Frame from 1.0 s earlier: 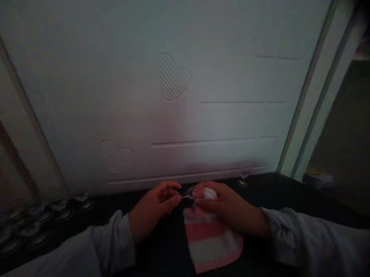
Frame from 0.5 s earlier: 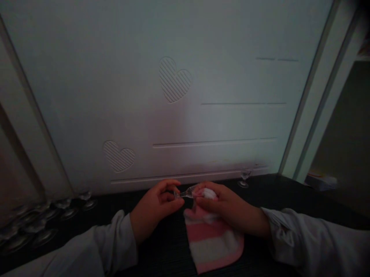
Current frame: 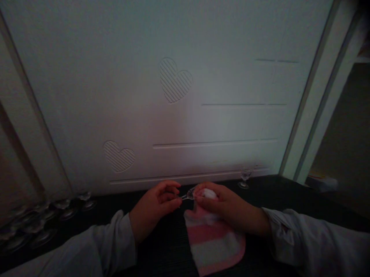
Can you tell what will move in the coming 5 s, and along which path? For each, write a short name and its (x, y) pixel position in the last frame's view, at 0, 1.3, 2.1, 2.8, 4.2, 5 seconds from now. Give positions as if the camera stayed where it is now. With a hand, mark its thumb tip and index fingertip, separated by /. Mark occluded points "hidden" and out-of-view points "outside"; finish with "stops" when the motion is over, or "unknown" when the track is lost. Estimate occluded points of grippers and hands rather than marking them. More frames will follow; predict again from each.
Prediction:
pink and white striped cloth: (213, 235) (210, 234) (210, 232) (197, 238) (189, 200) (198, 220)
small clear stemmed glass: (187, 195) (181, 192) (175, 191) (174, 192) (189, 208) (187, 241)
left hand: (182, 202)/(179, 188) (184, 200)/(187, 198) (182, 199)/(179, 191) (183, 199)/(178, 191) (195, 233)/(200, 208) (188, 237)/(197, 239)
right hand: (196, 200)/(194, 199) (200, 251)/(192, 239) (202, 183)/(200, 192) (204, 214)/(199, 217) (197, 227)/(189, 208) (198, 241)/(190, 223)

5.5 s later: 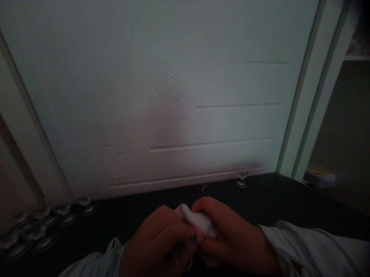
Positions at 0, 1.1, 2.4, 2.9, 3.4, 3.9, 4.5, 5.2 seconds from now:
pink and white striped cloth: (198, 224) (184, 249) (199, 230) (200, 232) (201, 232) (201, 233) (201, 234) (205, 240)
small clear stemmed glass: (188, 245) (170, 206) (260, 134) (262, 170) (256, 172) (250, 171) (251, 173) (251, 175)
left hand: (188, 239)/(195, 240) (180, 209)/(174, 204) (185, 223)/(189, 205) (183, 223)/(188, 206) unknown
right hand: (200, 241)/(191, 224) (204, 249)/(184, 234) (259, 133)/(263, 132) (258, 168)/(261, 166) (252, 182)/(247, 168) (252, 177)/(249, 172) (257, 178)/(253, 183) (255, 191)/(238, 185)

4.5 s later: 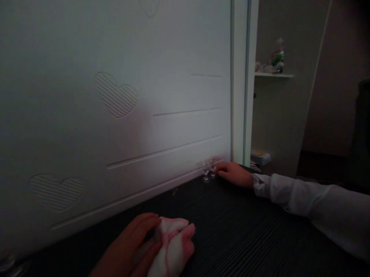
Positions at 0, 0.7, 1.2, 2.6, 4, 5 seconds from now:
pink and white striped cloth: (172, 245) (175, 250) (176, 246) (155, 255) (154, 256) (162, 228)
small clear stemmed glass: hidden hidden hidden hidden (90, 253) (130, 235)
left hand: (154, 243)/(163, 225) (160, 245)/(168, 247) (157, 238)/(165, 228) (30, 249)/(41, 227) (90, 260)/(112, 221) (138, 250)/(141, 238)
right hand: (218, 172)/(216, 177) (217, 184)/(205, 182) (194, 224)/(177, 211) (182, 265)/(162, 244) (182, 266)/(163, 247) outside/(154, 264)

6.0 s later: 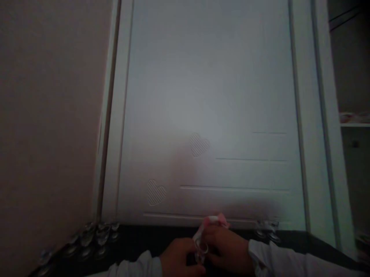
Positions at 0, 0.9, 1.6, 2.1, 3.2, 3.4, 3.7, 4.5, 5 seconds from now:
pink and white striped cloth: (210, 226) (213, 230) (213, 238) (214, 245) (213, 245) (214, 244) (213, 242) (214, 250) (213, 247)
small clear stemmed glass: (202, 252) (207, 255) (206, 248) (206, 259) (207, 266) (207, 261) (207, 258) (209, 276) (208, 268)
left hand: (203, 276)/(206, 267) (210, 271)/(205, 275) (207, 254)/(205, 262) (208, 270)/(203, 276) outside (212, 275)/outside (211, 272)/outside outside (217, 276)/(203, 273)
right hand: (208, 258)/(203, 260) (211, 253)/(208, 255) (214, 236)/(213, 239) (214, 257)/(202, 251) (216, 265)/(208, 267) (219, 262)/(209, 264) (215, 259)/(203, 255) outside (217, 273)/(214, 276)

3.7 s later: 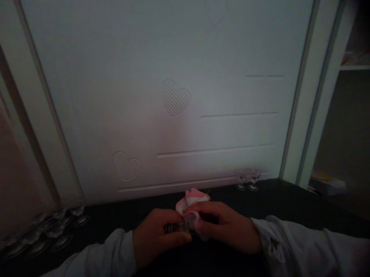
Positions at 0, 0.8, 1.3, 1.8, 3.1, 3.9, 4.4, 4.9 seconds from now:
pink and white striped cloth: (193, 209) (194, 214) (193, 211) (195, 196) stops
small clear stemmed glass: (186, 225) (188, 240) (187, 233) (184, 206) (186, 213) stops
left hand: (190, 237)/(183, 243) (200, 260)/(189, 247) (196, 241)/(182, 238) (182, 205)/(184, 204) (183, 224)/(182, 214) (182, 202)/(179, 210) (183, 212)/(178, 211) (183, 221)/(179, 211)
right hand: (194, 226)/(181, 222) (196, 241)/(191, 240) (197, 235)/(193, 238) (197, 212)/(195, 212) (204, 215)/(192, 212) stops

